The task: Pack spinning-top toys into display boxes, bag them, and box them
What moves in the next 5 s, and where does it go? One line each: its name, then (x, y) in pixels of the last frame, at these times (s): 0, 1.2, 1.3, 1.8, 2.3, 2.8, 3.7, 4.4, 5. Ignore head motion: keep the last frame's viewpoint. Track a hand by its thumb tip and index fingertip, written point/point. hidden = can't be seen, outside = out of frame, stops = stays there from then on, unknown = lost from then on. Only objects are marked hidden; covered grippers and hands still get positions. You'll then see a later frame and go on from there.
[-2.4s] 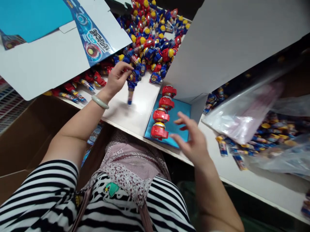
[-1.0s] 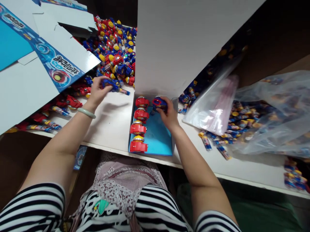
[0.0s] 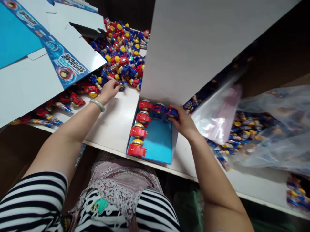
blue spinning-top toy: (119, 86) (134, 100) (148, 102) (166, 123) (159, 122) stops
blue spinning-top toy: hidden (100, 99) (100, 99) (110, 102) (135, 111) (192, 130) (178, 126) stops
blue spinning-top toy: hidden (134, 90) (134, 90) (134, 90) (134, 90) (134, 90) (127, 94) (146, 109) (163, 138)
left hand: (121, 87)/(120, 87) (115, 113)/(121, 107) (116, 111)/(119, 103) (113, 108)/(107, 99) unknown
right hand: (170, 118)/(170, 106) (129, 104)/(135, 81) (145, 103)/(152, 84) (160, 128)/(160, 120) (158, 128)/(155, 119) (178, 135)/(192, 112) (176, 129)/(182, 116) (140, 117)/(141, 95) (164, 143)/(162, 131)

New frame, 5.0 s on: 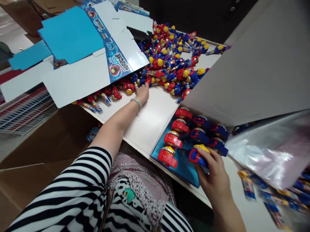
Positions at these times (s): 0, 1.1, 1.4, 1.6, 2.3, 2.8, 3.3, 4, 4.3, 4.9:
blue spinning-top toy: (199, 157) (190, 156) stops
blue spinning-top toy: (141, 82) (134, 100) (174, 114) (246, 176) (183, 172) stops
red spinning-top toy: hidden (150, 106) (150, 106) (150, 106) (168, 99) (308, 219) (227, 176) (208, 170) (219, 180) (219, 180)
red spinning-top toy: hidden hidden hidden hidden hidden (115, 95) (132, 97) (150, 112) (196, 133) (244, 224)
left hand: (147, 94)/(146, 86) (137, 106)/(136, 94) (159, 102)/(179, 66) (156, 99)/(149, 93) (155, 113)/(154, 106) (137, 92)/(133, 89) (136, 104)/(129, 94) (147, 109)/(146, 105) (200, 111)/(199, 119) (195, 132)/(190, 122)
right hand: (196, 161)/(199, 148) (192, 152)/(192, 139) (164, 133)/(192, 79) (216, 184)/(279, 162) (185, 175)/(199, 160) (254, 199)/outside (213, 174)/(224, 165) (203, 174)/(208, 161) (228, 185)/(273, 158) (208, 196)/(246, 202)

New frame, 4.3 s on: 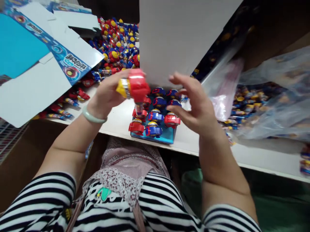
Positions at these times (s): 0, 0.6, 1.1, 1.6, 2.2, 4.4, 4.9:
blue display box: (156, 115) (156, 115) (156, 115) (159, 107) (158, 109) (134, 101) (141, 106)
blue spinning-top toy: (154, 130) (154, 130) (154, 130) (154, 130) (154, 130) (153, 86) hidden
red spinning-top toy: (134, 87) (184, 135) (171, 135) (171, 135) (171, 135) (146, 78) (138, 83)
left hand: (133, 72)/(140, 80) (143, 91)/(140, 88) (128, 76)/(123, 70) (139, 62)/(148, 75) (138, 107)/(138, 93) (112, 132)/(116, 132) (114, 118)/(121, 114)
right hand: (165, 114)/(169, 80) (173, 138)/(191, 127) (176, 133)/(181, 121) (209, 73)/(188, 79) (184, 116)/(182, 100) (166, 90)/(165, 91) (165, 106)/(160, 107)

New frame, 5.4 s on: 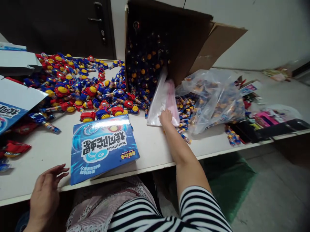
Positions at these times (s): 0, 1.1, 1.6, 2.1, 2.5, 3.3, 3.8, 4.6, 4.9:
blue display box: (103, 148) (103, 148) (103, 148) (103, 148) (103, 148) (115, 142) (112, 154) (107, 146) (107, 146)
clear plastic bag: (163, 103) (103, 97) (67, 143) (33, 127) (48, 79) (94, 95) (95, 93) (92, 94) (92, 93)
right hand: (159, 113)/(159, 110) (68, 130)/(66, 133) (105, 160)/(98, 152) (73, 117)/(65, 94) (125, 47)/(126, 47) (128, 113)/(128, 115) (126, 112)/(127, 115) (129, 116)/(129, 115) (128, 106)/(131, 108)

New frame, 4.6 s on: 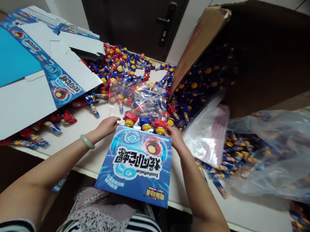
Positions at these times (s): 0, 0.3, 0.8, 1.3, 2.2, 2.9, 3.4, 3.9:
clear plastic bag: (139, 100) (141, 101) (139, 104) (139, 109) (142, 114) (141, 123) (125, 123) (117, 139)
left hand: (118, 125)/(120, 121) (120, 112)/(120, 114) (118, 125)/(119, 126) (120, 127)/(122, 125) (112, 137)/(115, 138) (102, 147)/(103, 146) (87, 141)/(84, 137) (74, 154)/(75, 152)
right hand: (163, 133)/(163, 131) (168, 123)/(168, 125) (175, 135)/(177, 138) (176, 145)/(173, 143) (173, 156)/(172, 154) (164, 162)/(161, 159) (146, 158)/(142, 157) (139, 192)/(132, 190)

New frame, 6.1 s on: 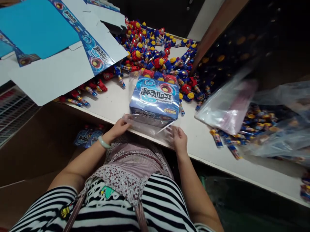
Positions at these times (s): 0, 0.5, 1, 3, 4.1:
clear plastic bag: (153, 106) (161, 118) (156, 128) stops
left hand: (134, 124)/(132, 122) (118, 123)/(117, 121) (110, 138)/(108, 137) (103, 127)/(107, 130) (117, 140)/(120, 123)
right hand: (172, 128)/(169, 130) (190, 146)/(190, 146) (197, 165)/(202, 168) unknown

